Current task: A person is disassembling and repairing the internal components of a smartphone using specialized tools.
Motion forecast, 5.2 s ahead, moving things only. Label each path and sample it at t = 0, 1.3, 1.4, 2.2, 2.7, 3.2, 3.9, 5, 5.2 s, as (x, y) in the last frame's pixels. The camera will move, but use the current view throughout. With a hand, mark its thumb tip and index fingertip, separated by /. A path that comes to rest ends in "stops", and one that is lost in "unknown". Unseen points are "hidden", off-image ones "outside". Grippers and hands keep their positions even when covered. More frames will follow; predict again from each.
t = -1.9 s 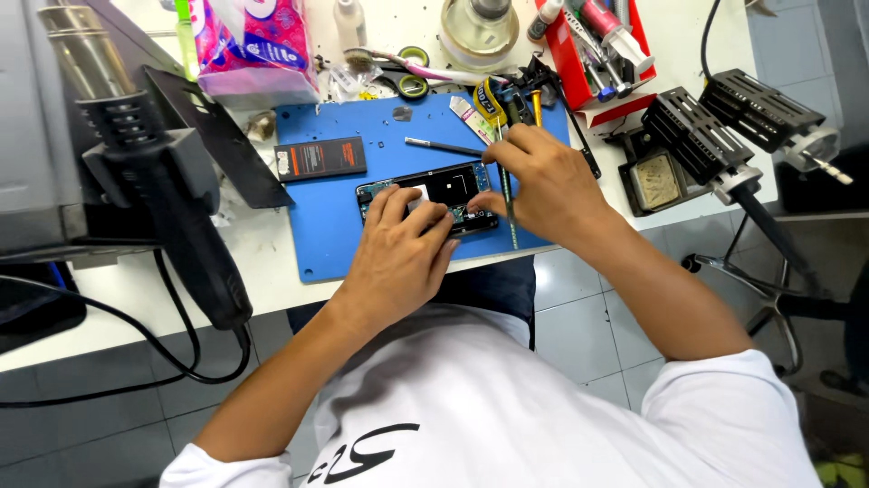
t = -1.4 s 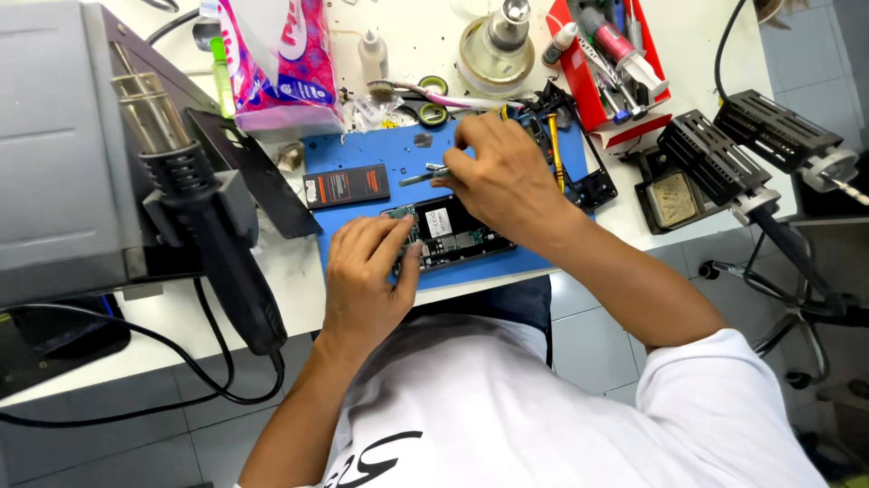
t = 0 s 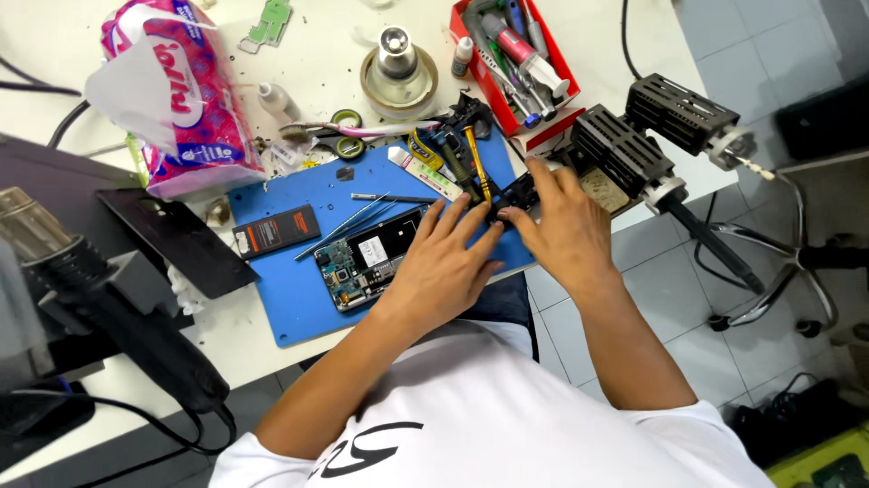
black phone midframe housing: (517, 190) (363, 224) (360, 230) (387, 199) (375, 261) (368, 267) (368, 268) (365, 264) (364, 262)
left hand: (497, 262)/(500, 226) (290, 247)/(287, 210) (286, 247)/(278, 211) (331, 258)/(323, 245) (334, 270)/(337, 249) (302, 265)/(296, 251) (295, 268)/(300, 247) (356, 288)/(333, 251) (357, 294)/(336, 253)
right hand: (507, 210)/(531, 160) (439, 212)/(419, 212) (456, 209)/(424, 205) (395, 230)/(383, 229) (383, 236)/(360, 219) (396, 292)/(363, 234) (392, 297)/(367, 239) (365, 295)/(340, 252) (363, 293)/(336, 252)

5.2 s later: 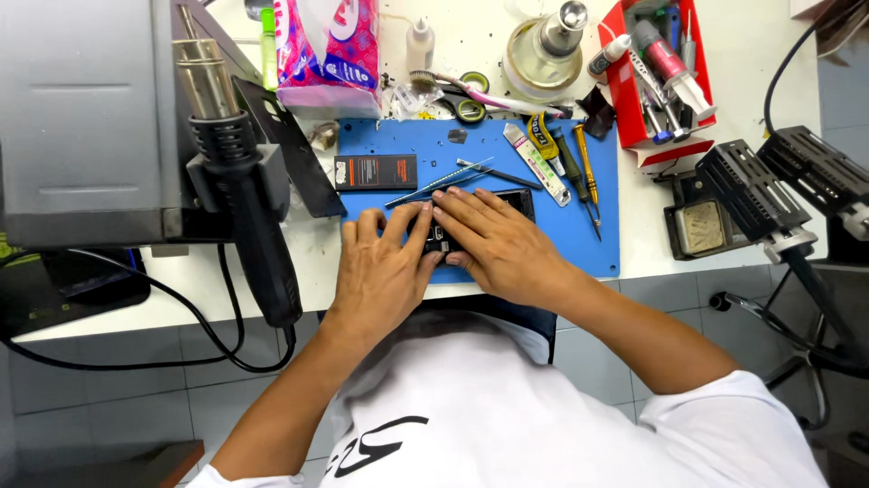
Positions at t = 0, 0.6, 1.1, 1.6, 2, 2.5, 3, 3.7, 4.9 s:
black phone midframe housing: (455, 225) (465, 228) (468, 226) (475, 227) (476, 226) (476, 226) (472, 223) (472, 227) (503, 216)
left hand: (435, 255)/(428, 209) (450, 252)/(442, 204) (454, 251)/(444, 207) (451, 250)/(439, 203) (451, 251)/(441, 203) (455, 248)/(438, 206) (450, 240)/(405, 196) (441, 236)/(407, 199) (451, 228)/(450, 216)
right hand: (442, 256)/(429, 208) (478, 253)/(461, 213) (492, 250)/(479, 207) (530, 221)/(522, 198) (522, 238)/(518, 211) (519, 239)/(516, 208) (519, 233)/(528, 185) (514, 251)/(531, 181) (549, 208)/(557, 199)

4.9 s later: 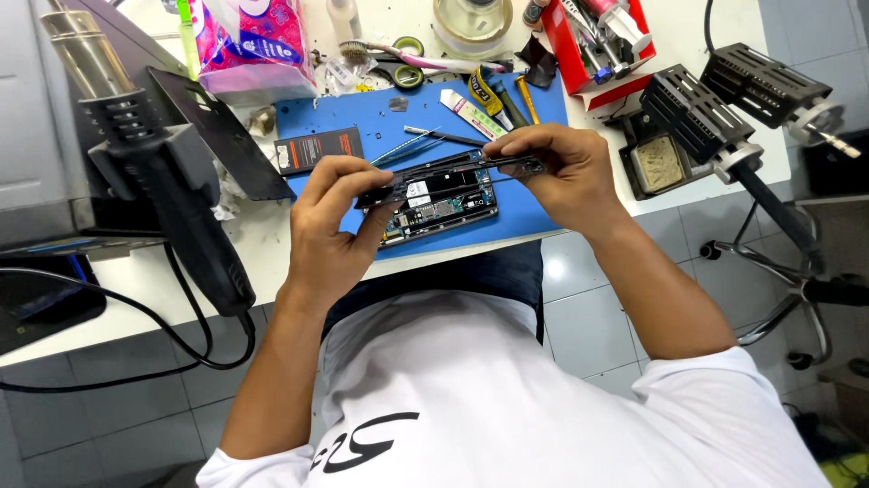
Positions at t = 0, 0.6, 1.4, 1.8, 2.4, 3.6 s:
opened smartphone body: (432, 206) (432, 206) (432, 206) (432, 206) (432, 206) (429, 161)
black phone midframe housing: (448, 176) (440, 185) (426, 196) (427, 199) (428, 200) (430, 167)
left hand: (396, 194)/(391, 180) (373, 197)/(390, 193) (384, 212)/(384, 201) (389, 205)/(354, 180) (391, 212)/(356, 193) (369, 152)/(381, 148)
right hand: (496, 164)/(502, 152) (506, 204)/(492, 199) (504, 169)/(500, 129) (485, 178)/(486, 151) (478, 185)/(482, 144) (505, 133)/(489, 132)

